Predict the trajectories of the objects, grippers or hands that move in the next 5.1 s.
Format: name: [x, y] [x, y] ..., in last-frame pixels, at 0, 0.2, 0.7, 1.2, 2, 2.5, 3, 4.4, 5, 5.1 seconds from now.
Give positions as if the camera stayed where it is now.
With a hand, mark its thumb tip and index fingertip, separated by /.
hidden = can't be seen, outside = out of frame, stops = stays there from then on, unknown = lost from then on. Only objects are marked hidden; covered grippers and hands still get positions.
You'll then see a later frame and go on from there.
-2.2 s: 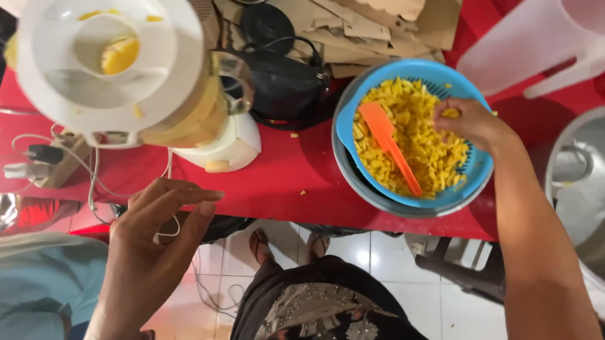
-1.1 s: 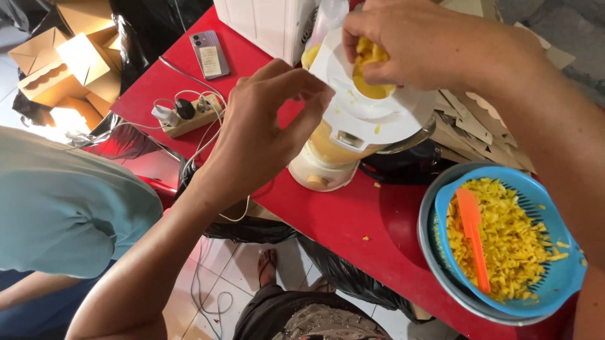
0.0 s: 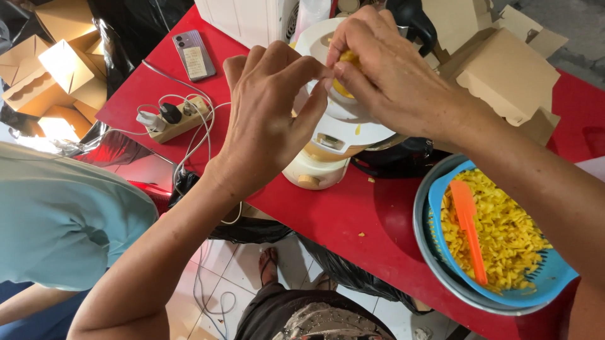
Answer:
handful of chopped yellow fruit: [347, 60] [346, 69] [363, 63] hidden hidden hidden hidden hidden hidden hidden
handful of chopped yellow fruit: hidden hidden hidden hidden hidden hidden hidden [534, 213] [342, 58] [338, 59]
left hand: [327, 85]/[327, 85] [322, 87]/[325, 85] [322, 89]/[328, 88] [318, 78]/[328, 73] [338, 52]/[336, 53] [271, 128]/[275, 124] [285, 182]/[283, 176] [270, 158]/[274, 162] [308, 62]/[313, 37] [316, 63]/[320, 34]
right hand: [340, 62]/[334, 63] [361, 69]/[337, 68] [377, 64]/[349, 63] [363, 73]/[342, 81] [393, 46]/[382, 46] [522, 163]/[510, 163] [488, 238]/[499, 215] [524, 208]/[518, 200] [348, 65]/[340, 68] [346, 70]/[327, 56]

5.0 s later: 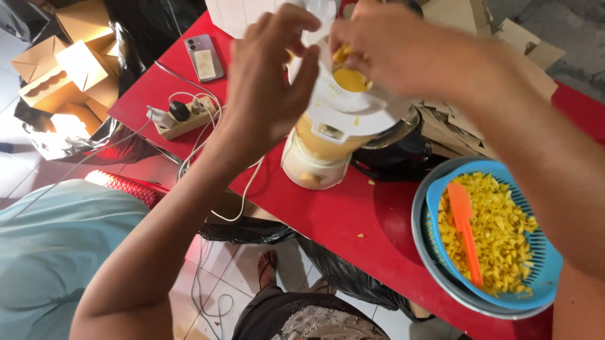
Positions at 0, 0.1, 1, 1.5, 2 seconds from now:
handful of chopped yellow fruit: [343, 55] [339, 55] [361, 45] [365, 54] hidden
left hand: [311, 55]/[316, 31] [319, 57]/[323, 29] [317, 77]/[329, 50] [324, 81]/[339, 44] [318, 81]/[323, 71]
right hand: [349, 60]/[341, 64] [347, 65]/[330, 52] [346, 58]/[341, 47] [367, 58]/[355, 59] [362, 43]/[361, 37]

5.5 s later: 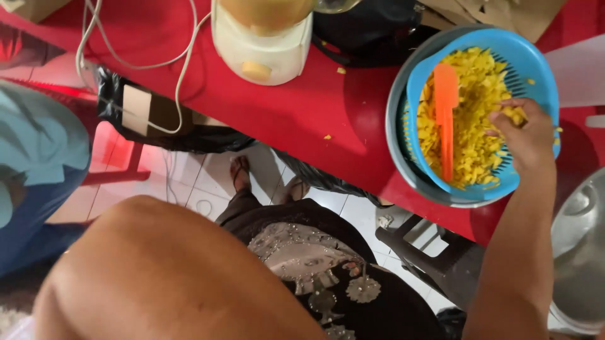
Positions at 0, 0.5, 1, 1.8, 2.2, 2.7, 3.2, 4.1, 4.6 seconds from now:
handful of chopped yellow fruit: [514, 115] [508, 119] outside outside outside outside outside outside outside
right hand: [491, 113]/[500, 108] [490, 119]/[494, 111] outside outside outside outside outside outside outside

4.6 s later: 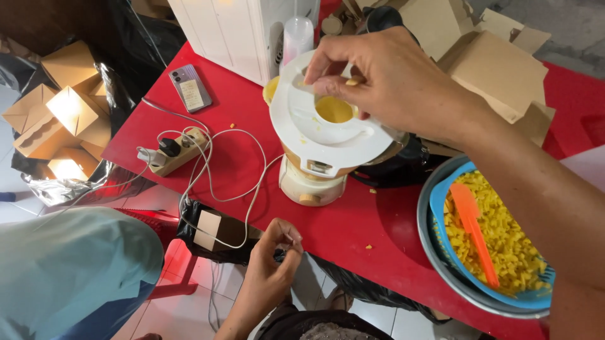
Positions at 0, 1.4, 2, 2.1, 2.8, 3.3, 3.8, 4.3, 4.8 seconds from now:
handful of chopped yellow fruit: hidden hidden [521, 208] [527, 206] [528, 108] [335, 90] [337, 85] [332, 78] [341, 93]
left hand: [291, 251]/[298, 247] [351, 253]/[347, 258] [329, 254]/[330, 260] [323, 254]/[325, 261] [295, 256]/[295, 262] [277, 254]/[278, 262] [281, 252]/[282, 258] [284, 253]/[284, 259] [282, 245]/[283, 267]
right hand: [320, 86]/[314, 87] [478, 233]/[478, 205] [511, 211]/[509, 201] [509, 211]/[507, 203] [510, 133]/[495, 113] [336, 113]/[323, 91] [338, 111]/[320, 89] [325, 91]/[320, 95] [347, 82]/[330, 116]

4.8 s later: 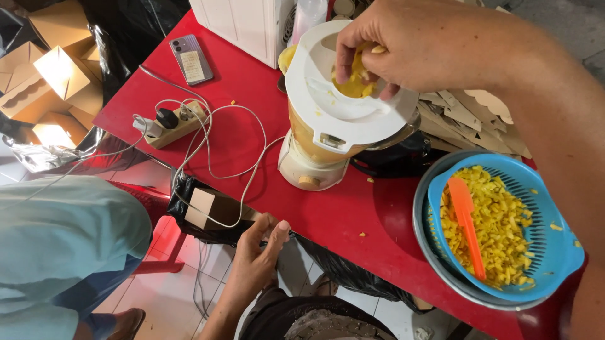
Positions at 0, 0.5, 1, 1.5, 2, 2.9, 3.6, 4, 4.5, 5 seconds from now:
handful of chopped yellow fruit: [364, 64] [385, 54] [508, 114] hidden hidden hidden hidden hidden hidden hidden
handful of chopped yellow fruit: hidden hidden hidden hidden hidden [508, 213] [373, 49] [352, 57] [358, 54] [361, 62]
left hand: [284, 222]/[283, 244] [288, 223]/[286, 239] [301, 225]/[295, 241] [338, 235]/[328, 248] [340, 236]/[331, 250] [313, 232]/[302, 249] [278, 215]/[272, 229] [259, 172]/[252, 181] [301, 71]/[291, 67] [308, 52]/[303, 50]
right hand: [372, 53]/[349, 89] [369, 55]/[355, 64] [465, 105]/[448, 97] [475, 219]/[488, 189] [474, 236]/[477, 211] [491, 221]/[492, 208] [360, 82]/[352, 72] [346, 86]/[339, 70] [360, 87]/[340, 51] [371, 69]/[348, 69]

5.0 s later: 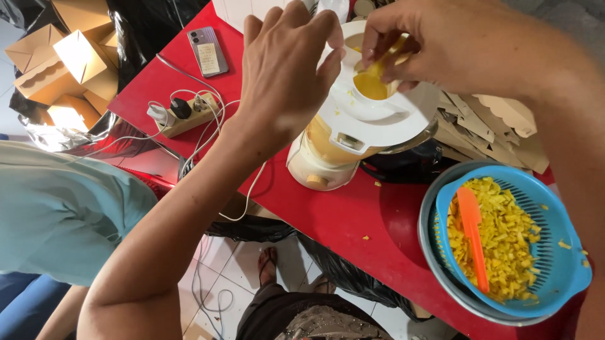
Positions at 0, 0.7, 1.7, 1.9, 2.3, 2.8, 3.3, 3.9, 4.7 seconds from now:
handful of chopped yellow fruit: [386, 62] [399, 48] hidden hidden hidden hidden hidden hidden hidden
handful of chopped yellow fruit: hidden hidden hidden hidden hidden [494, 254] [533, 235] [433, 43] [388, 58]
left hand: [334, 49]/[329, 46] [345, 43]/[342, 38] [363, 55]/[350, 50] unknown
right hand: [396, 69]/[372, 68] [389, 55]/[368, 54] [516, 180]/[509, 179] [506, 247]/[509, 229] [483, 245]/[486, 232] [490, 262]/[485, 250] [517, 240]/[519, 232] [429, 64]/[420, 55] [394, 72]/[374, 56]

